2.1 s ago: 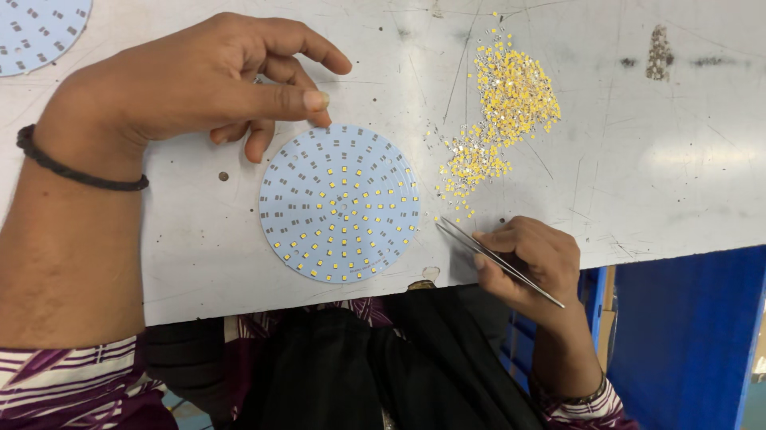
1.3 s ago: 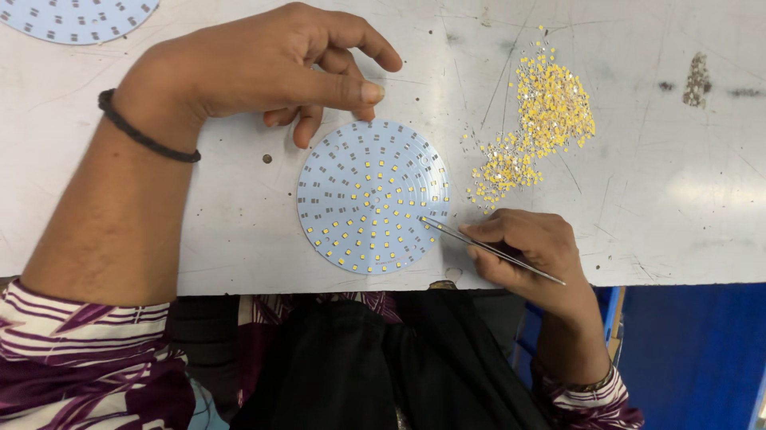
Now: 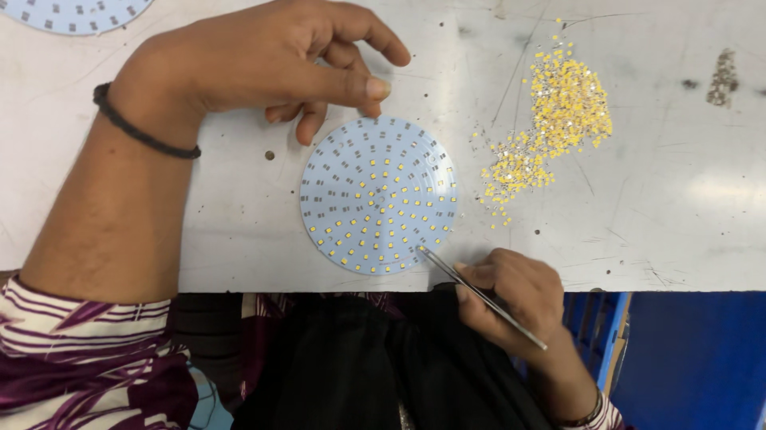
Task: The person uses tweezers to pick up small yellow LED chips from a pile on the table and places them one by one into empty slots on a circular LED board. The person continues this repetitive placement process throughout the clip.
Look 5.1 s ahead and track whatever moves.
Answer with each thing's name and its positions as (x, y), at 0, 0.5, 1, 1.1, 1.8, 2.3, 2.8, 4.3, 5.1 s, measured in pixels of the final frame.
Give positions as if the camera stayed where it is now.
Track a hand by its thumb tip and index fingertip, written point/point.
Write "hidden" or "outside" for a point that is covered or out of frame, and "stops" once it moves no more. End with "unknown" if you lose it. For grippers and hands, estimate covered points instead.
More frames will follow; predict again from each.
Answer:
metal tweezers: (483, 297) (467, 290) (549, 284) (547, 282) (540, 281) (454, 318) (458, 311) (456, 314) (541, 281)
left hand: (381, 97)/(397, 61) (383, 98)/(396, 59) (378, 84)/(401, 57) (377, 87)/(396, 58) (379, 88)/(398, 58) (373, 95)/(391, 59) (375, 93)/(396, 60) (382, 84)/(395, 53) (371, 83)/(389, 57)
right hand: (456, 283)/(471, 277) (444, 271)/(460, 268) (525, 263)/(542, 263) (521, 261)/(538, 261) (516, 263)/(533, 260) (436, 296)/(449, 295) (440, 292)/(455, 286) (441, 294)/(453, 293) (521, 259)/(539, 262)

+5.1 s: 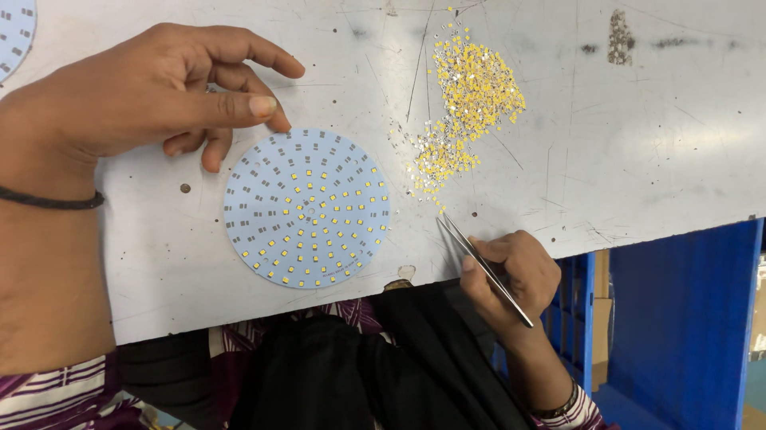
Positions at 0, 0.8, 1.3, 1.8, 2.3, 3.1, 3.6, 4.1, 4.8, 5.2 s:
metal tweezers: (487, 270) (467, 282) (416, 293) (500, 255) (496, 255) (418, 303) (454, 294) (474, 243) (434, 274) (425, 275)
left hand: (268, 106)/(291, 75) (262, 104)/(289, 72) (265, 113)/(287, 69) (260, 108)/(285, 74) (265, 108)/(290, 75) (268, 117)/(289, 70) (262, 121)/(290, 73) (267, 116)/(302, 73) (270, 119)/(300, 74) (264, 122)/(298, 78)
right hand: (465, 251)/(483, 251) (443, 259)/(456, 260) (392, 276)/(409, 274) (474, 236)/(490, 233) (472, 243)/(485, 235) (395, 284)/(408, 281) (439, 295)/(433, 286) (452, 231)/(458, 223) (408, 270)/(415, 258) (402, 271)/(408, 258)

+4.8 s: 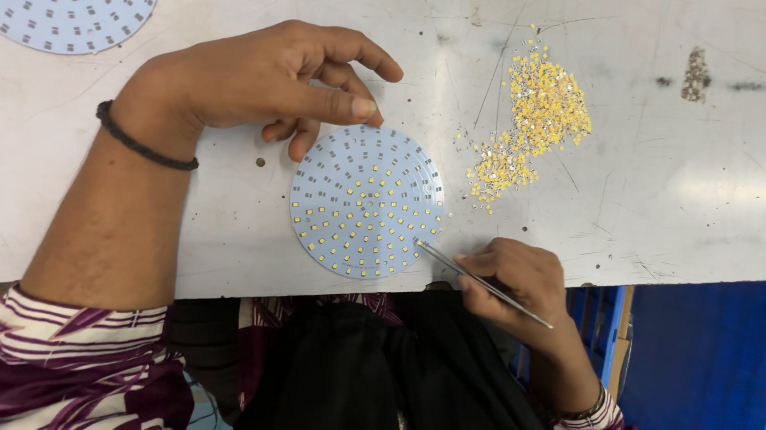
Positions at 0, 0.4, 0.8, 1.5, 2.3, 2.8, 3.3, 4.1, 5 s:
metal tweezers: (485, 284) (476, 284) (549, 257) (505, 284) (514, 305) (495, 294) (560, 268) (535, 278) (598, 212)
round blue board with yellow LEDs: (366, 202) (366, 202) (366, 202) (366, 202) (366, 202) (355, 184) (366, 202) stops
left hand: (364, 114)/(390, 75) (360, 116)/(388, 78) (362, 111)/(390, 77) (360, 115)/(389, 77) (359, 92)/(378, 40) (330, 67)/(352, 35) (338, 76)/(362, 55) (340, 90)/(365, 60) (356, 92)/(375, 58)
right hand: (458, 276)/(468, 265) (453, 277)/(461, 265) (526, 244)/(536, 238) (476, 274)/(487, 264) (499, 301)/(487, 288) (475, 292)/(469, 278) (538, 254)/(549, 248) (510, 262)/(520, 255) (588, 191)/(591, 193)

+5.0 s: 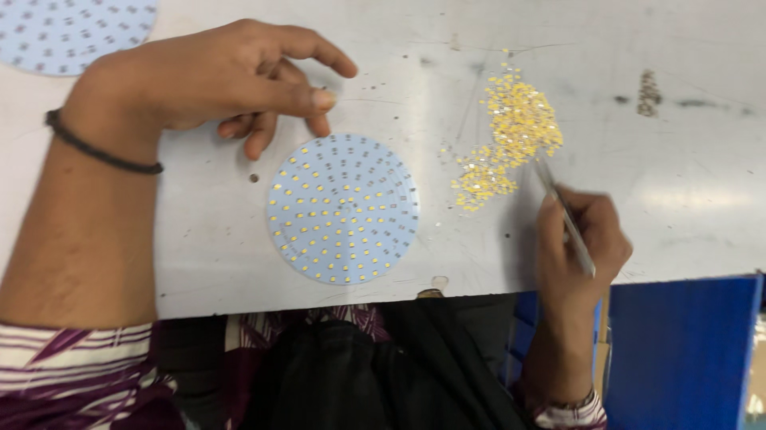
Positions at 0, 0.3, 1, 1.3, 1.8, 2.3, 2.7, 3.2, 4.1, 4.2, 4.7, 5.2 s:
metal tweezers: (565, 216) (509, 265) (466, 305) (460, 304) (461, 299) (500, 281) (445, 324) (475, 310) (490, 285) (487, 282) (496, 279) (481, 277)
left hand: (326, 108)/(345, 77) (325, 111)/(343, 75) (325, 120)/(342, 81) (328, 118)/(340, 80) (322, 118)/(335, 80) (329, 115)/(349, 80) (321, 112)/(336, 80) (324, 115)/(342, 81) (324, 120)/(344, 82) (323, 121)/(344, 83) (334, 121)/(346, 81) (334, 122)/(348, 87)
right hand: (555, 196)/(558, 198) (486, 241)/(499, 240) (444, 288)/(458, 286) (438, 288)/(450, 283) (436, 289)/(450, 280) (475, 269)/(488, 260) (424, 303)/(440, 304) (449, 286)/(460, 284) (464, 268)/(481, 264) (465, 267)/(481, 263) (474, 259)/(485, 259) (460, 261)/(471, 254)

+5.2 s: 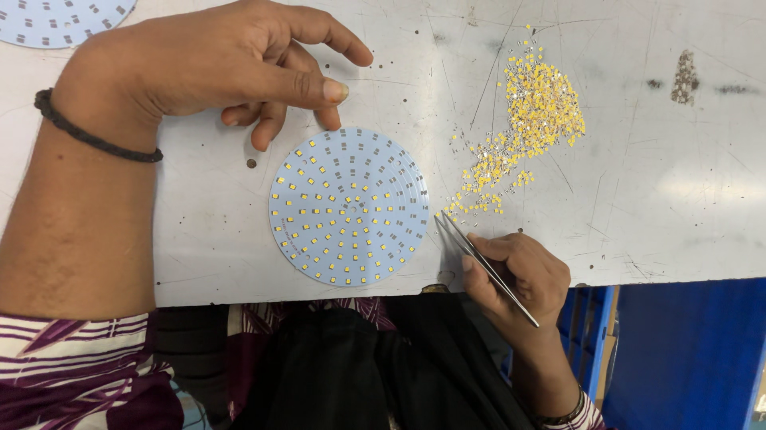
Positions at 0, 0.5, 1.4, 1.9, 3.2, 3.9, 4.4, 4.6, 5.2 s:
metal tweezers: (490, 270) (467, 297) (511, 278) (501, 277) (499, 264) (491, 261) (457, 270) (460, 283) (518, 263)
left hand: (342, 100)/(359, 63) (335, 96)/(353, 61) (337, 99)/(359, 63) (333, 100)/(354, 61) (340, 114)/(369, 70) (344, 119)/(371, 73) (348, 121)/(368, 81) (352, 123)/(368, 83) (338, 115)/(365, 75)
right hand: (468, 253)/(480, 246) (441, 276)/(453, 270) (485, 255)/(504, 256) (476, 258)/(495, 258) (476, 246)/(486, 238) (469, 244)/(480, 240) (427, 268)/(432, 250) (430, 272)/(443, 262) (492, 246)/(502, 243)

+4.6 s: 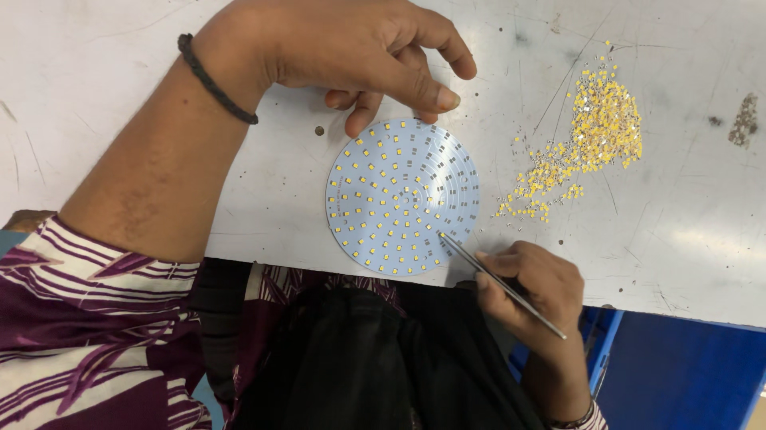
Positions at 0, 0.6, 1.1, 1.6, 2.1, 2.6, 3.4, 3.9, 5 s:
metal tweezers: (503, 285) (562, 275) (543, 270) (469, 311) (474, 307) (544, 268) (545, 272) (465, 317) (551, 276)
left hand: (445, 108)/(454, 70) (427, 98)/(449, 62) (432, 100)/(454, 62) (429, 108)/(443, 65) (419, 108)/(449, 67) (429, 96)/(457, 61) (433, 98)/(460, 65) (437, 105)/(452, 66) (423, 96)/(450, 65)
right hand: (473, 270)/(488, 262) (538, 255)/(547, 253) (519, 251)/(535, 247) (451, 288)/(465, 286) (454, 291)/(471, 283) (526, 251)/(539, 248) (528, 249)/(540, 251) (449, 293)/(464, 291) (535, 252)/(545, 256)

